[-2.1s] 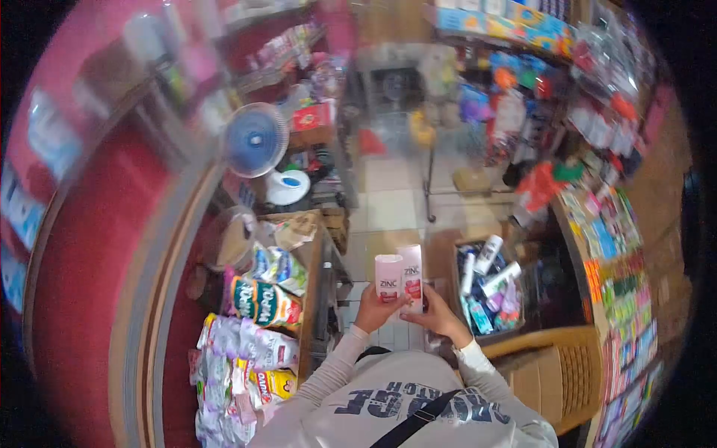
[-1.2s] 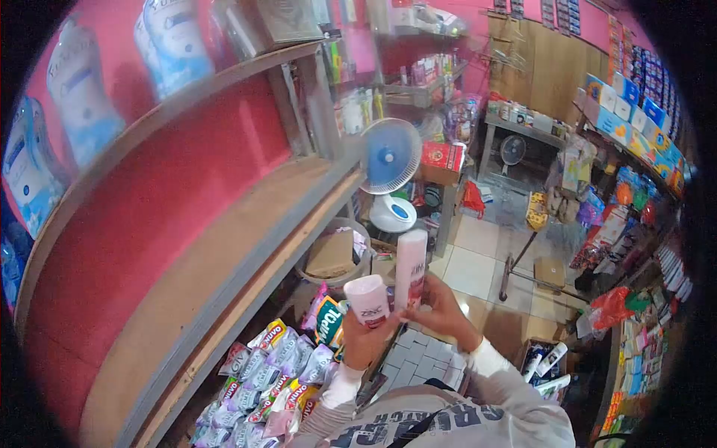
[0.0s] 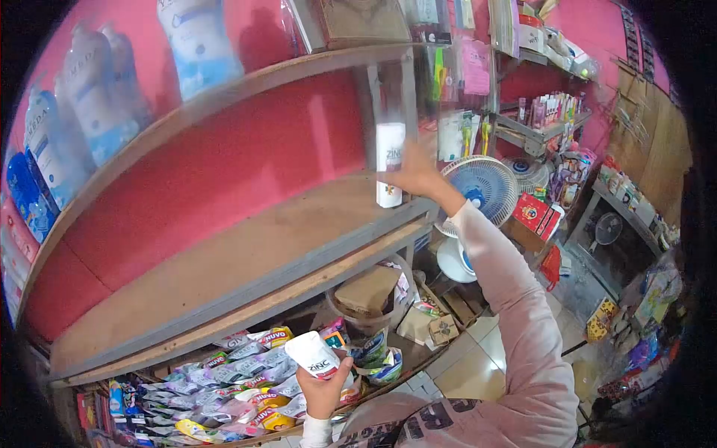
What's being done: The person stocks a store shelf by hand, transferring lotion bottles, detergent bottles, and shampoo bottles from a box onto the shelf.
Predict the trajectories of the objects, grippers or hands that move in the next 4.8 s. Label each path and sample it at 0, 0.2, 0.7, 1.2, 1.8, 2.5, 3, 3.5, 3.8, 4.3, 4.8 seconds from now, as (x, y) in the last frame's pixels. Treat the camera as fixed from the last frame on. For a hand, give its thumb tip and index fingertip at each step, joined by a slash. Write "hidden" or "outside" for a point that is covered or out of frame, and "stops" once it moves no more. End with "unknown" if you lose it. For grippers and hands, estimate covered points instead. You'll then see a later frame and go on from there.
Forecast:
white Zinc shampoo bottle with red label: (390, 165) (388, 176) stops
white Zinc shampoo bottle with red label: (315, 357) (316, 357) (317, 359) (317, 334) (371, 248) (359, 139) (360, 162) stops
left hand: (349, 360)/(339, 358) (351, 359)/(341, 358) (353, 363)/(342, 361) (355, 348)/(337, 337) (386, 279)/(363, 266) (354, 230)/(336, 206) (352, 267)/(336, 239) (352, 274)/(333, 246) (357, 301)/(339, 272) (386, 378)/(386, 358) (400, 423)/(411, 409)
right hand: (380, 177)/(395, 145) (382, 184)/(401, 151) (380, 189)/(398, 151) (385, 191)/(395, 154) (392, 259)/(370, 221) (361, 130)/(351, 107) (363, 151)/(353, 135) (365, 148)/(358, 132) (363, 135)/(365, 114) (464, 284)/(468, 263) outside

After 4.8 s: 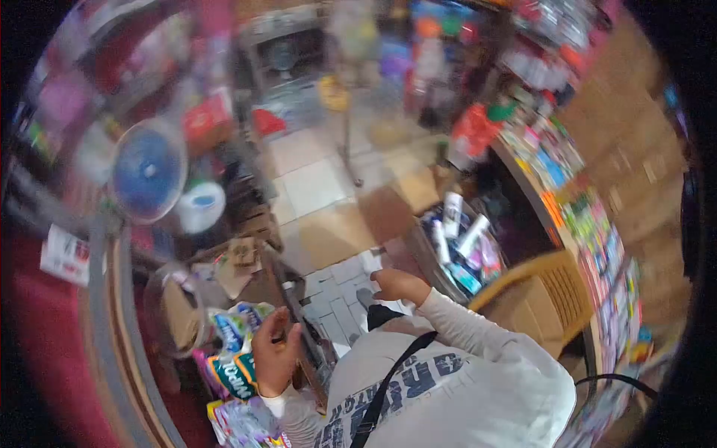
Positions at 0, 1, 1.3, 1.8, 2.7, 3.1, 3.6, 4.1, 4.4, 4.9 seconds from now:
white shampoo bottle with blue cap: (440, 242) (451, 233) (450, 235) (412, 235) (363, 263) (308, 271) (118, 344) (55, 295) (71, 292) (71, 292)
white Zinc shampoo bottle with black label: (453, 214) (453, 214) (453, 214) (453, 214) (446, 214) (389, 194) (179, 211) (80, 172) (75, 156) (30, 178)
left hand: (298, 327)/(285, 312) (420, 280)/(411, 274) (432, 263)/(421, 258) (416, 248)/(414, 248) (371, 268)/(372, 265) (319, 276)/(320, 271) (139, 347)/(124, 330) (60, 294)/(54, 294) (78, 292)/(73, 294) (78, 291)/(72, 291)
right hand: (375, 298)/(374, 280) (442, 254)/(452, 247) (446, 256)/(453, 250) (443, 238)/(449, 235) (438, 221)/(450, 216) (388, 204)/(387, 199) (183, 223)/(169, 185) (87, 179)/(81, 162) (81, 160)/(75, 146) (34, 185)/(26, 167)

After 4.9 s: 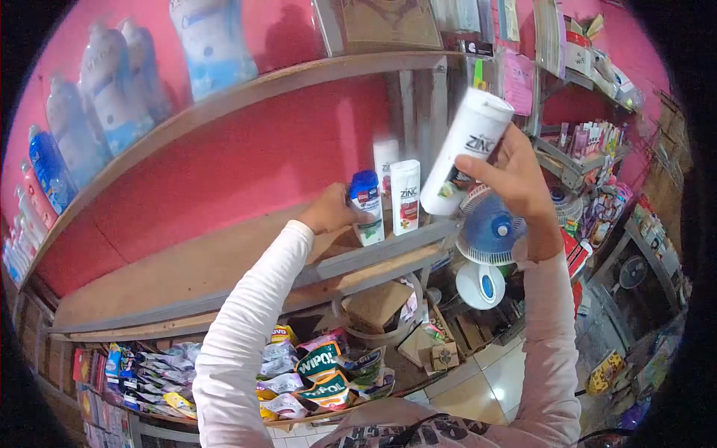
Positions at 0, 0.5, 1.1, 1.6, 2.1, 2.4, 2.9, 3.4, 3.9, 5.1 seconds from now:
white Zinc shampoo bottle with black label: (466, 153) (359, 107) (343, 153) (348, 173) (350, 173) (350, 173) (350, 180) stops
left hand: (371, 219)/(368, 203) (354, 157)/(343, 119) (349, 174)/(342, 162) (350, 190)/(347, 180) (351, 192)/(346, 184) (346, 191)/(339, 177) (359, 199)/(349, 165) outside outside outside
right hand: (460, 161)/(467, 122) (351, 128)/(360, 90) (337, 141)/(355, 120) (347, 164)/(357, 149) (351, 166)/(357, 149) (353, 165)/(357, 148) (419, 208)/(429, 188) outside unknown

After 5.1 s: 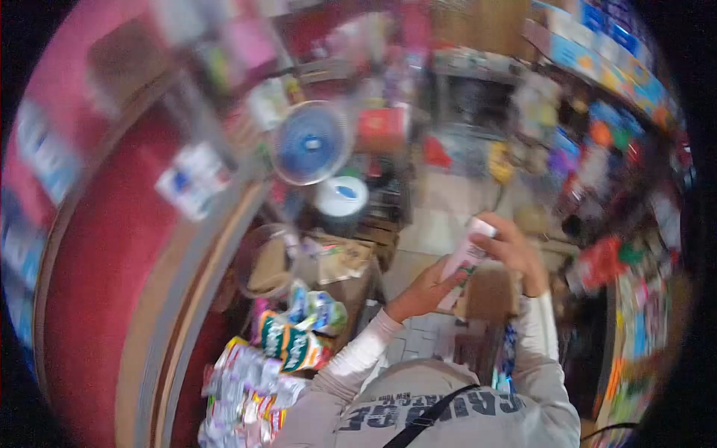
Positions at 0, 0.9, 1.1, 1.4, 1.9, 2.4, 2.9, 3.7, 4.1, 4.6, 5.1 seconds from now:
white Zinc shampoo bottle with green label: (465, 262) (138, 143) (150, 144) (164, 162) (177, 170) (180, 177) (173, 172) hidden hidden hidden hidden
small lilac bottle with clear cap: (538, 382) (538, 382) (538, 382) (538, 382) (538, 382) (538, 382) (538, 382) (538, 382) (538, 382) (538, 382) (548, 371)
left hand: (465, 276)/(467, 269) (150, 182)/(138, 176) (159, 183)/(148, 184) (166, 188)/(158, 189) (167, 191)/(160, 193) (168, 190)/(162, 194) (165, 192)/(156, 194) (245, 299)/(235, 282) (308, 333)/(307, 318) (411, 352)/(410, 344) (472, 366)/(472, 356)
right hand: (473, 239)/(472, 233) (146, 139)/(145, 122) (149, 141)/(153, 130) (159, 151)/(162, 149) (168, 170)/(169, 164) (169, 175)/(169, 170) (162, 171)/(164, 163) (270, 171)/(269, 159) (412, 334)/(419, 323) (485, 382)/(495, 379) (546, 372)/(547, 374)

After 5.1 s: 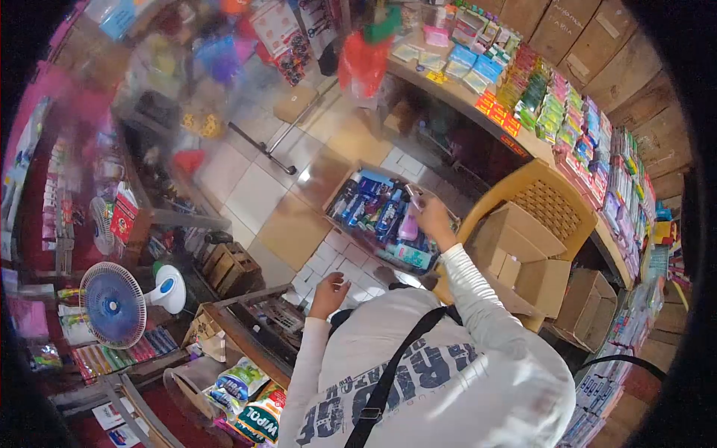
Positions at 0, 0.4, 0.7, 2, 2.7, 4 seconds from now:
small lilac bottle with clear cap: (417, 200) (421, 210) (418, 205) (422, 219) (373, 241) (334, 280)
left hand: (348, 284)/(341, 276) (348, 285)/(342, 278) (357, 277)/(351, 269) (363, 282)/(358, 275) (359, 252)/(366, 253) (338, 277)/(337, 275)
right hand: (414, 205)/(420, 203) (430, 214)/(438, 207) (416, 225)/(428, 206) (420, 236)/(434, 216) (385, 243)/(374, 244) (399, 223)/(408, 220)

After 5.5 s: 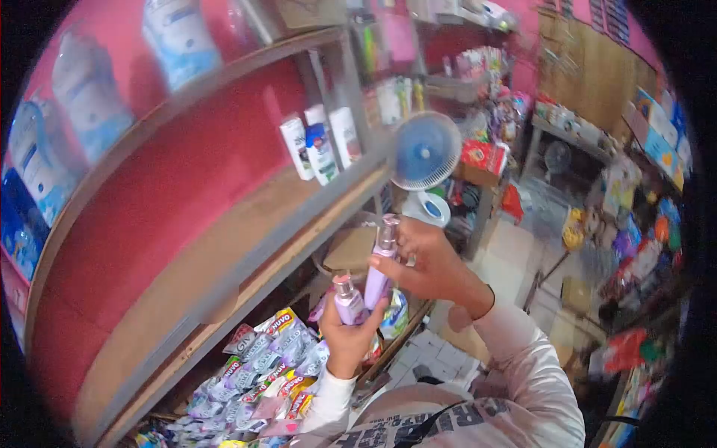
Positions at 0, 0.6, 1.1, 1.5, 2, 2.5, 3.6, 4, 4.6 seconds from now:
small lilac bottle with clear cap: (348, 302) (313, 329) (312, 329) (309, 328) (307, 326) (287, 277) (269, 162) (280, 170) (278, 170)
small lilac bottle with clear cap: (381, 267) (290, 164) (296, 182) (295, 184) (296, 182) (287, 177) stops
left hand: (380, 301)/(356, 287) (321, 321)/(318, 319) (318, 322)/(316, 321) (316, 320)/(314, 319) (316, 319)/(313, 319) (304, 280)/(304, 277) (322, 358)/(317, 357) (321, 357)/(316, 355) (322, 351)/(318, 350)
right hand: (376, 259)/(383, 240) (274, 154)/(289, 141) (280, 174)/(291, 161) (282, 177)/(292, 165) (279, 164)/(292, 144) (268, 258)/(272, 244) (256, 138)/(261, 130) (265, 150)/(269, 142) (266, 153)/(270, 145)

